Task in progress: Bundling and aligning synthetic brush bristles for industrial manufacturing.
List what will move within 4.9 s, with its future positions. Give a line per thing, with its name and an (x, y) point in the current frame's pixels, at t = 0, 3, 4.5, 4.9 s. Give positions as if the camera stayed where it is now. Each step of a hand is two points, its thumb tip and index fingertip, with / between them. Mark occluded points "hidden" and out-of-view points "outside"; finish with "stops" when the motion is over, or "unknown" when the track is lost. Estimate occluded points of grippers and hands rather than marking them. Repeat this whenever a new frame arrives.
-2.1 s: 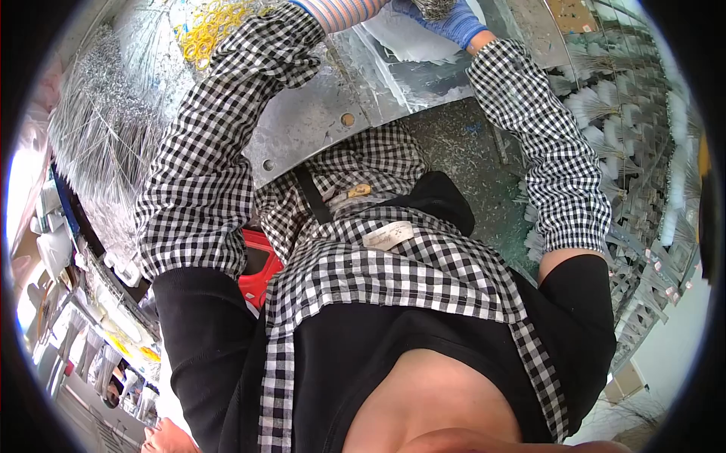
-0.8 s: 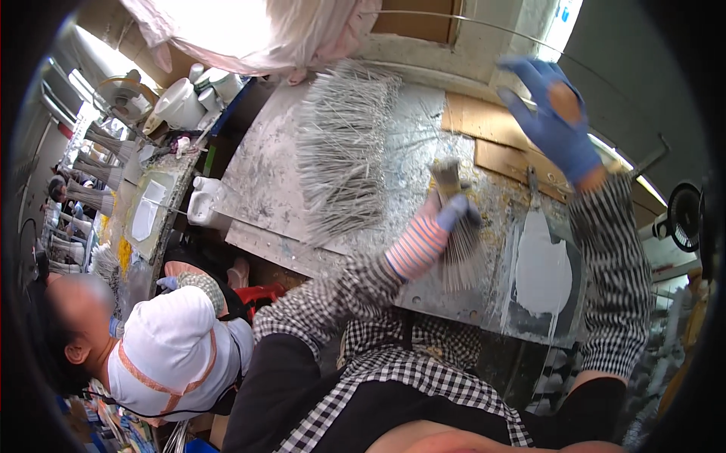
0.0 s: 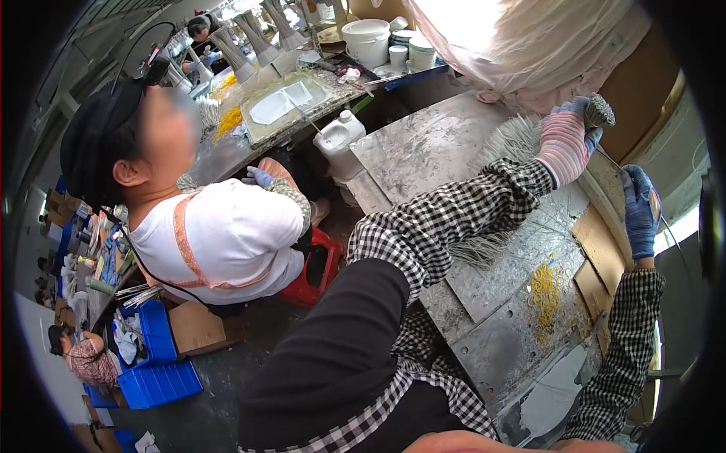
left hand: (592, 126)/(583, 107) (459, 263)/(475, 229) (455, 254)/(470, 226) (463, 249)/(475, 215)
right hand: (626, 170)/(628, 168) (645, 289)/(657, 271) (514, 250)/(510, 240) (546, 257)/(542, 247)

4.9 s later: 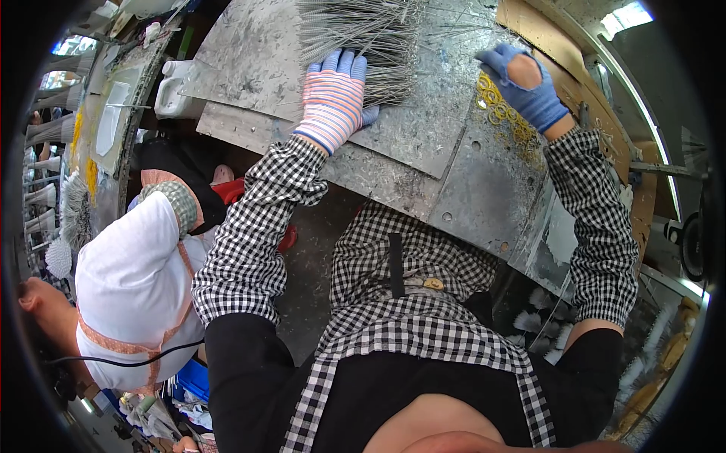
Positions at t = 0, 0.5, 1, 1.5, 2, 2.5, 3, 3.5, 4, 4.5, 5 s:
bundle of grey bristles: hidden (367, 83) (365, 120) (361, 157) (355, 138) (420, 226) (435, 231) (440, 240) (446, 255) (441, 261) (438, 263)
left hand: (372, 103)/(362, 56) (374, 104)/(360, 61) (367, 155)/(363, 108) (361, 151)/(364, 135) (363, 176)/(359, 142) (434, 236)/(446, 210) (450, 232)/(461, 212) (456, 250)/(462, 225) (461, 268)/(464, 247) (451, 278)/(460, 254) (444, 279)/(456, 252)
right hand: (486, 66)/(475, 54) (352, 38)/(347, 36) (356, 68)/(358, 65) (350, 63)/(359, 60) (410, 80)/(402, 71) (530, 81)/(519, 66) (477, 211)/(465, 209) (470, 223)/(464, 224) (499, 221)/(497, 205) (598, 209)/(580, 201) (480, 244)/(481, 221)

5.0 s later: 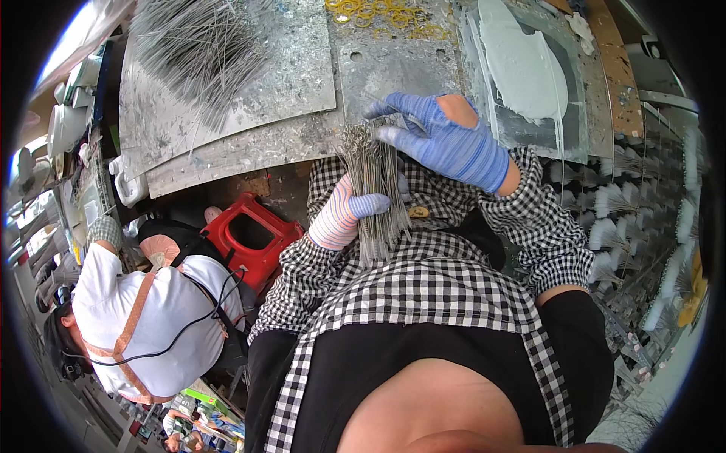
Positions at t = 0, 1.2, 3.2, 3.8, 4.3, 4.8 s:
bundle of grey bristles: (375, 190) (376, 190) (399, 63) (400, 78) (401, 87) (403, 145)
left hand: (387, 203)/(396, 170) (386, 208)/(404, 168) (407, 73)/(404, 45) (411, 91)/(395, 38) (405, 145)/(389, 78) (382, 123)/(389, 95)
right hand: (383, 139)/(378, 117) (424, 51)/(405, 50) (371, 81)/outside (327, 138)/(287, 45) (381, 134)/(378, 92) (392, 142)/(388, 88)

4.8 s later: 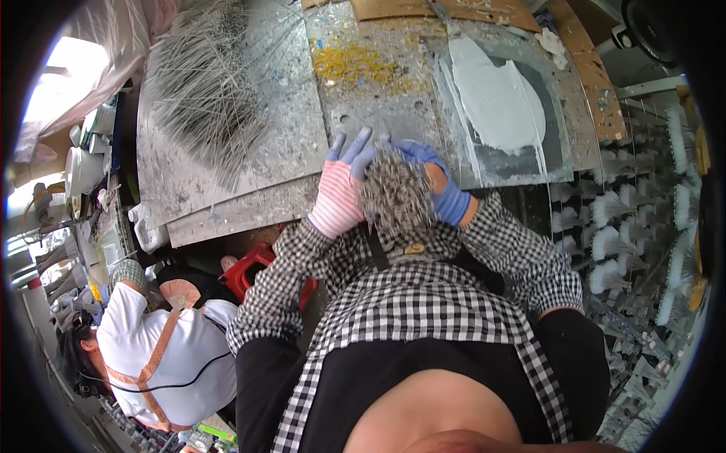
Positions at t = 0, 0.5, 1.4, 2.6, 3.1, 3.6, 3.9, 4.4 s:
left hand: (375, 177)/(379, 149) (390, 236)/(395, 224) (369, 255)/(370, 233) (419, 238)/(412, 224) (429, 267)/(389, 212) (388, 268)/(377, 241) (387, 257)/(386, 225) (437, 209)/(433, 148)
right hand: (386, 193)/(377, 145) (400, 244)/(394, 229) (426, 246)/(421, 232) (387, 258)/(388, 215) (383, 249)/(383, 218) (403, 247)/(403, 232) (403, 252)/(399, 241) (400, 184)/(379, 128)

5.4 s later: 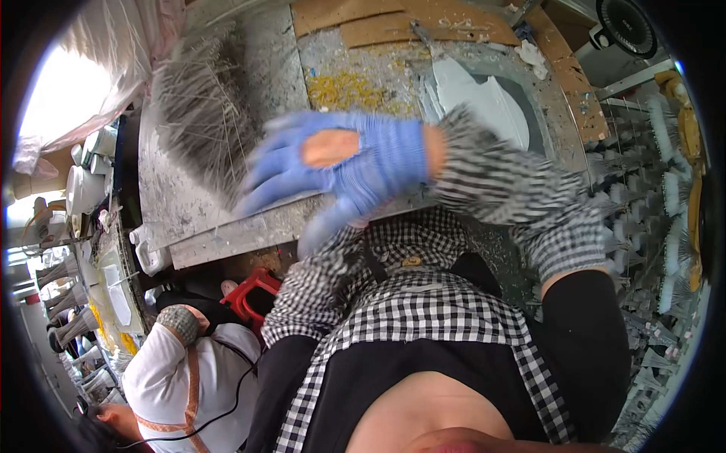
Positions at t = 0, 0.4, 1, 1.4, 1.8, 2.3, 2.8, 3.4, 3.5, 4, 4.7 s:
bundle of grey bristles: hidden hidden (372, 163) (368, 184) (395, 218) (384, 257) (407, 215) (416, 273) (400, 218) (389, 219) (390, 238)
left hand: (361, 184)/(358, 163) (387, 167)/(379, 143) (402, 161)/(384, 134) (392, 199)/(396, 170) (316, 272)/(264, 212) (312, 262)/(303, 233) (375, 256)/(386, 243) (414, 254)/(421, 237) (413, 254)/(416, 237) (409, 244)/(417, 232) (390, 268)/(408, 188)
right hand: (325, 265)/(279, 205) (326, 221)/(321, 174) (370, 207)/(359, 143) (369, 209)/(369, 157) (404, 270)/(399, 249) (402, 268)/(399, 241) (414, 257)/(405, 256) (403, 272)/(400, 263) (403, 266)/(396, 250) (404, 259)/(394, 264) (405, 288)/(391, 271)

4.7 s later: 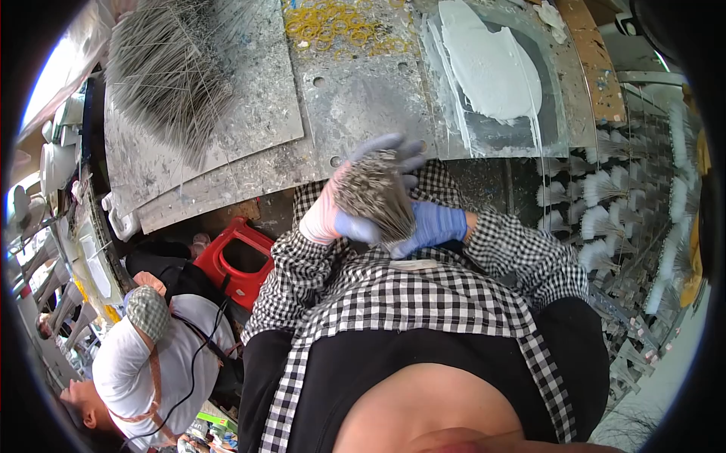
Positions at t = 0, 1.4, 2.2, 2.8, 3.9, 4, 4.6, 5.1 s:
bundle of grey bristles: (377, 195) hidden (358, 141) (365, 86) hidden hidden hidden hidden
left hand: (375, 239)/(402, 138) (363, 91)/(371, 73) (415, 143)/(424, 94) (408, 79)/(396, 61) (425, 121)/(417, 92) (409, 120)/(409, 96) (408, 118)/(415, 102) (414, 119)/(424, 102)
right hand: (390, 251)/(375, 230) (275, 166)/(224, 109) (370, 197)/(349, 148) (352, 112)/(356, 90) (359, 134)/(358, 81) (359, 136)/(359, 87) (351, 133)/(341, 100) (336, 140)/(330, 104)

